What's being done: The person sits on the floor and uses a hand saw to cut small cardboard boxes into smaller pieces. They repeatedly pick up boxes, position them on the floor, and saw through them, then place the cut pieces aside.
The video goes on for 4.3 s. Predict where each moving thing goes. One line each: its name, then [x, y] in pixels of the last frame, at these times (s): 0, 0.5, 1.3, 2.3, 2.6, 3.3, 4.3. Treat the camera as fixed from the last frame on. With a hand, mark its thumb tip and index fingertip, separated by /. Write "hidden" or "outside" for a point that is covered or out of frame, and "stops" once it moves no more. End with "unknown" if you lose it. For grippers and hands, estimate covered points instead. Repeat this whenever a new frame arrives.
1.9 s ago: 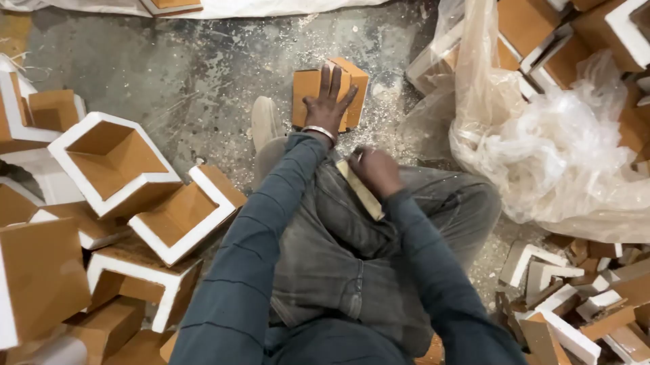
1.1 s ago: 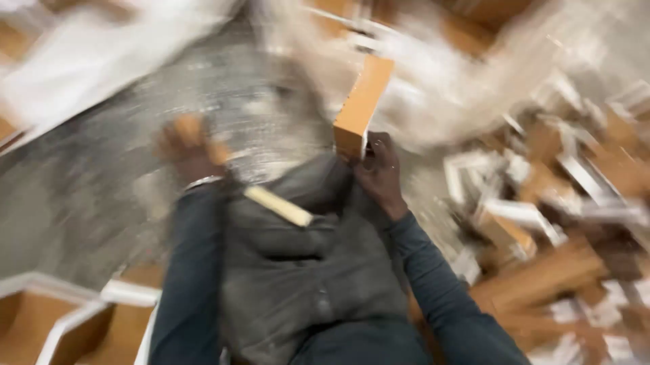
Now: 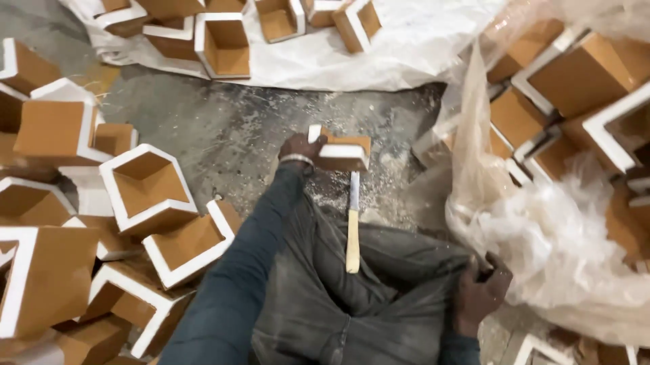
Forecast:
hand saw with cream handle: [353, 218] [353, 218] [353, 218] [353, 218] [353, 218] [345, 232] [370, 188]
foam-lined cardboard corner box: hidden hidden outside [424, 203] [341, 177] [331, 152] [349, 155]
left hand: [324, 138]/[308, 145] [350, 117]/[336, 103] [351, 168]/[346, 160] [390, 242]/[400, 198] [335, 212]/[335, 194] [337, 172]/[333, 154] [352, 178]/[354, 161]
right hand: [472, 258]/[488, 255] [474, 262]/[489, 261] outside [460, 219]/[458, 215] [386, 226]/[389, 213] [365, 259]/[372, 241] [376, 209]/[382, 201]

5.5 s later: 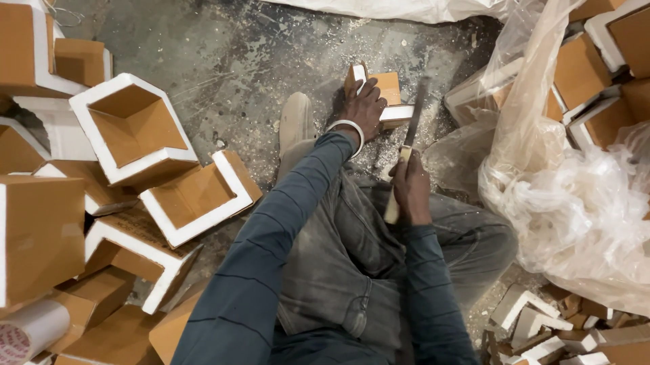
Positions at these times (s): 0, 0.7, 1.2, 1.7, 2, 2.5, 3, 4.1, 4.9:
hand saw with cream handle: [407, 150] [401, 128] [402, 125] [405, 105] [407, 140] [406, 141] [403, 140] [399, 154] [388, 154]
foam-lined cardboard corner box: [378, 98] [381, 98] [380, 98] [381, 92] [383, 91] [382, 87] [384, 86] [381, 123] [378, 121]
left hand: [380, 123]/[381, 105] [374, 117]/[384, 105] [379, 115]/[383, 109] [385, 111]/[386, 106] [381, 119]/[384, 110] [378, 113]/[384, 105] [379, 119]/[383, 105] [426, 108]/[395, 93] [423, 111]/[388, 99]
right hand: [404, 158]/[401, 152] [396, 153]/[408, 136] [396, 153]/[412, 136] [397, 138]/[402, 129] [397, 170]/[411, 158] [397, 170]/[406, 161] [397, 167]/[402, 164] [397, 173]/[405, 165] [389, 166]/[391, 155]

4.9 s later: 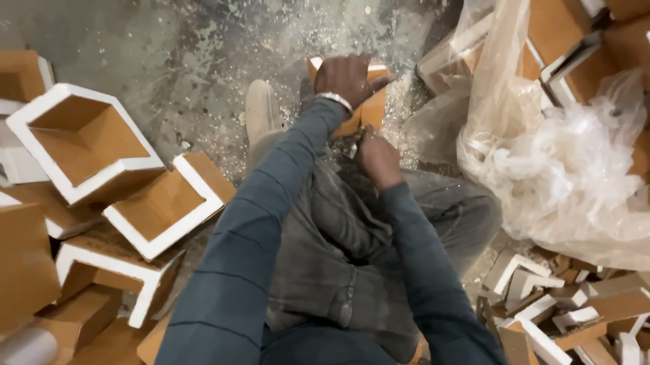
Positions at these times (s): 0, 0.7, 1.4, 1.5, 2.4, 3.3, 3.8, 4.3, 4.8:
hand saw with cream handle: [361, 132] [370, 139] [374, 145] [372, 124] [375, 140] [378, 127] [369, 119] [373, 128] [369, 137]
foam-lined cardboard corner box: [349, 96] [358, 93] [364, 80] [365, 81] [369, 80] [358, 90] [351, 88] [351, 84] [346, 88]
left hand: [393, 79]/[357, 70] [394, 58]/[361, 59] [395, 42]/[358, 53] [398, 45]/[359, 49] [401, 39]/[362, 54] [348, 121]/[373, 92] [339, 105]/[383, 80] [336, 101]/[379, 74] [343, 118]/[368, 63]
right hand: [366, 142]/[368, 130] [377, 157]/[382, 153] [378, 169]/[382, 166] [374, 144]/[376, 140] [375, 163]/[382, 168] [389, 148]/[391, 141] [384, 152]/[385, 142] [378, 152]/[380, 149] [373, 160]/[377, 157]

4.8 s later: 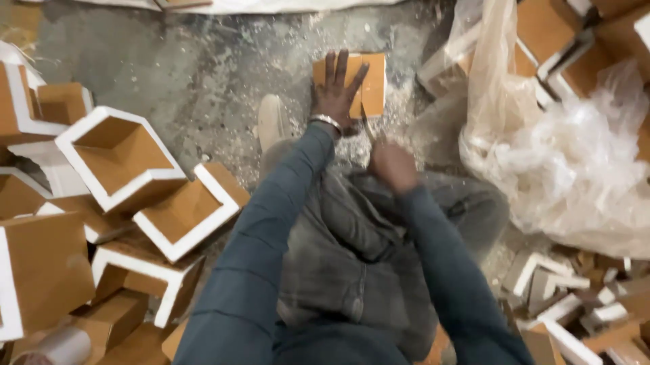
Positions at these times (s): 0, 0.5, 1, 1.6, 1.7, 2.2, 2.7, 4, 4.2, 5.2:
hand saw with cream handle: [368, 127] [367, 131] [365, 177] [367, 188] stops
foam-lined cardboard corner box: [347, 85] [348, 79] [332, 71] [331, 68] [332, 66] [336, 41] [315, 20] hidden hidden hidden
narrow cardboard and foam strip: hidden hidden [381, 123] [397, 110] [426, 108] outside hidden hidden hidden hidden
left hand: [347, 115]/[366, 59] [335, 97]/[363, 51] [347, 101]/[350, 44] [338, 99]/[345, 41] [339, 96]/[343, 39] [347, 68]/[336, 13] [332, 36]/outside [341, 102]/[333, 89] [347, 95]/[342, 82] [348, 95]/[343, 86]
right hand: [376, 153]/[381, 150] [376, 159]/[378, 159] [371, 208]/[381, 200] [384, 148]/[390, 134] [403, 152]/[410, 135] [636, 346]/outside [601, 326]/outside [499, 185]/[515, 178] outside [572, 22]/outside

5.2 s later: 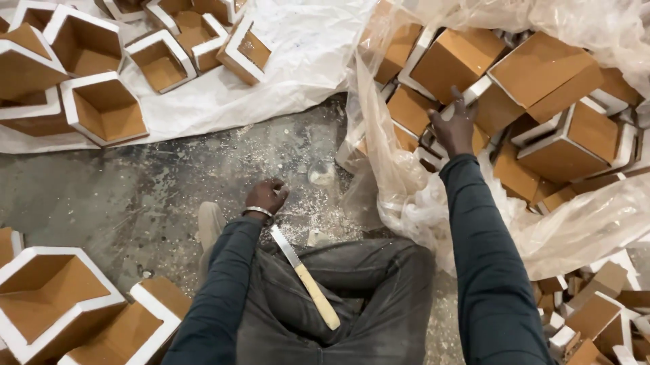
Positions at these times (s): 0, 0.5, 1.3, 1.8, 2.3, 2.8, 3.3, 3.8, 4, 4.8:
hand saw with cream handle: [304, 276] [304, 276] [292, 261] [333, 274] [341, 251] [349, 246] [326, 208] [310, 196] [310, 194] [302, 170]
foam-lined cardboard corner box: [490, 101] [389, 157] [295, 159] [291, 162] [295, 162] [293, 161] [295, 173] [298, 171] stops
left hand: [287, 190]/[282, 183] [292, 179]/[300, 168] [292, 188]/[287, 170] [274, 189]/[272, 154] [281, 187]/[278, 170] [292, 192]/[279, 156] [292, 193]/[293, 180] [294, 180]/[295, 180] [294, 182]/[294, 182] [302, 183]/[299, 182]
right hand: [430, 112]/[453, 88] [410, 192]/[441, 165] [320, 296]/[314, 270] [340, 289]/[340, 269] [351, 276]/[346, 263] [354, 273]/[349, 259] [334, 225]/[334, 220] [324, 219]/[329, 204] [325, 219]/[330, 203] [314, 203]/[321, 193]

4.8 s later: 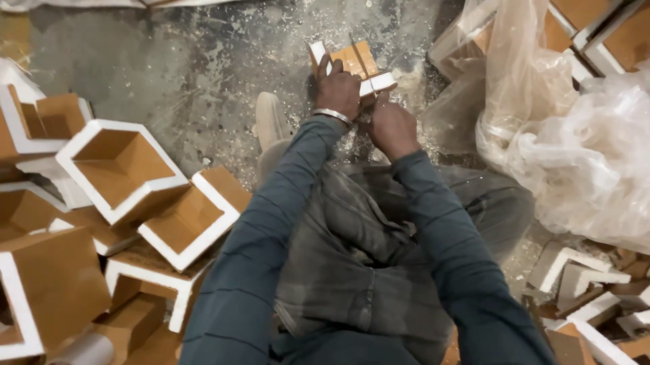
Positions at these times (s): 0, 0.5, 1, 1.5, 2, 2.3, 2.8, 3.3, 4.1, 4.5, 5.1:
hand saw with cream handle: [367, 76] [362, 72] [370, 91] [375, 100] [363, 122] [368, 123] [374, 114] [370, 124] [372, 132] [379, 150] [369, 141]
foam-lined cardboard corner box: [350, 73] [350, 68] [352, 64] [355, 64] [345, 108] [347, 101] [353, 92] [352, 96] [353, 87] [351, 88] [351, 96]
left hand: [361, 93]/[357, 91] [354, 84]/[353, 82] [358, 86]/[358, 79] [359, 86]/[356, 81] [374, 100]/[346, 75] [380, 64]/[346, 76] [389, 64]/[355, 77] [385, 62]/[353, 68] [369, 48]/[338, 59] [365, 43]/[335, 58] [369, 50]/[336, 72]
right hand: [373, 119]/[382, 108] [377, 112]/[385, 93] [376, 109]/[382, 99] [376, 114]/[381, 104] [367, 126]/[371, 123] [379, 146]/[383, 136] [380, 133]/[387, 129] [378, 147]/[383, 137] [380, 151]/[381, 152] [393, 177]/[395, 168] [374, 163]/[379, 155]

